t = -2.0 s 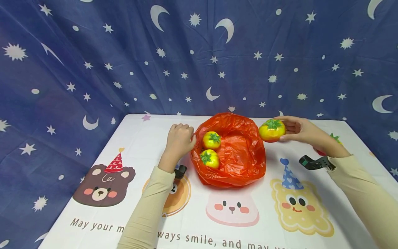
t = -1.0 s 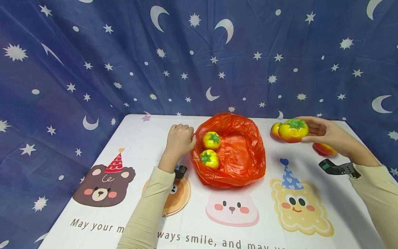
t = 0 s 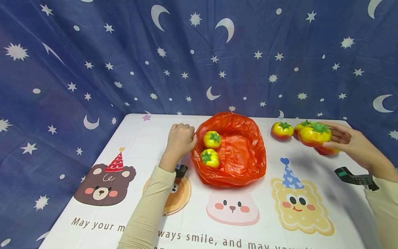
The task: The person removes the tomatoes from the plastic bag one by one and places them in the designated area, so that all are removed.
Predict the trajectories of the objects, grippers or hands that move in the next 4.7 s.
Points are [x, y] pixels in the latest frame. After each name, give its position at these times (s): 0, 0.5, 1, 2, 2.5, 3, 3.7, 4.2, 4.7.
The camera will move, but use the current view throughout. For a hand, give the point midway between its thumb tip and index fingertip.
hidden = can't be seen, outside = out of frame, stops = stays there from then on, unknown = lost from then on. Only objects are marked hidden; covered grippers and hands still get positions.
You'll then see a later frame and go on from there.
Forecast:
yellow-red tomato with green stem: [315, 135] [322, 139] [326, 144] [330, 152] [334, 155] [336, 156] [340, 159] stops
right hand: [320, 134] [326, 138] [330, 142] [336, 151] [340, 153] [342, 154] [347, 156] [348, 157] [350, 159]

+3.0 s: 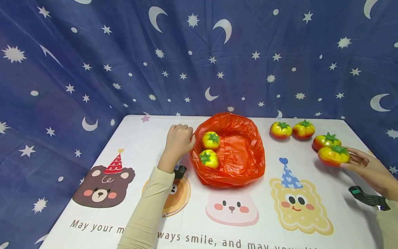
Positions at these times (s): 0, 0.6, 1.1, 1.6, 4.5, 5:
yellow-red tomato with green stem: [334, 156] [339, 158] [338, 159] [339, 160] stops
right hand: [340, 154] [346, 155] [346, 157] [348, 158] [350, 150] [352, 142]

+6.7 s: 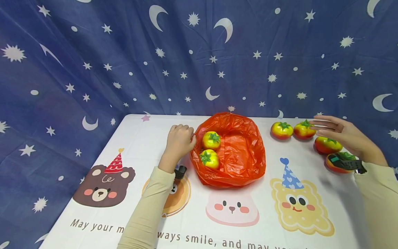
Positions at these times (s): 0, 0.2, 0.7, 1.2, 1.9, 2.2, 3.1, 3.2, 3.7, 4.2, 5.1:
right hand: [314, 125] [308, 124] [292, 122] [279, 122] [260, 123] [255, 124] [234, 130] [233, 130] [225, 132] [219, 135] [215, 136]

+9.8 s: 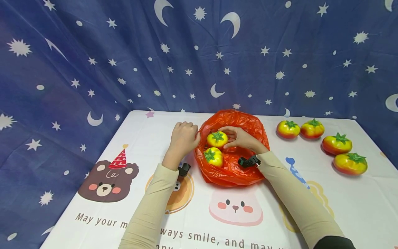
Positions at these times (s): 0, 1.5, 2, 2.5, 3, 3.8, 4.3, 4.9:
yellow-red tomato with green stem: [217, 139] [226, 135] [231, 133] [235, 132] [240, 132] [252, 131] [264, 130] [278, 135]
right hand: [219, 139] [229, 134] [234, 132] [238, 131] [243, 131] [256, 129] [267, 130] [281, 134]

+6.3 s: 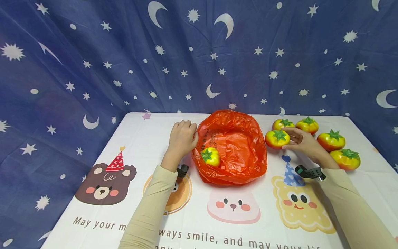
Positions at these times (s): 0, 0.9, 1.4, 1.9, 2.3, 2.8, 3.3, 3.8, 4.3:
right hand: [281, 138] [280, 139] [280, 140] [280, 140] [281, 140] [282, 140] [284, 139] [287, 139] [292, 137]

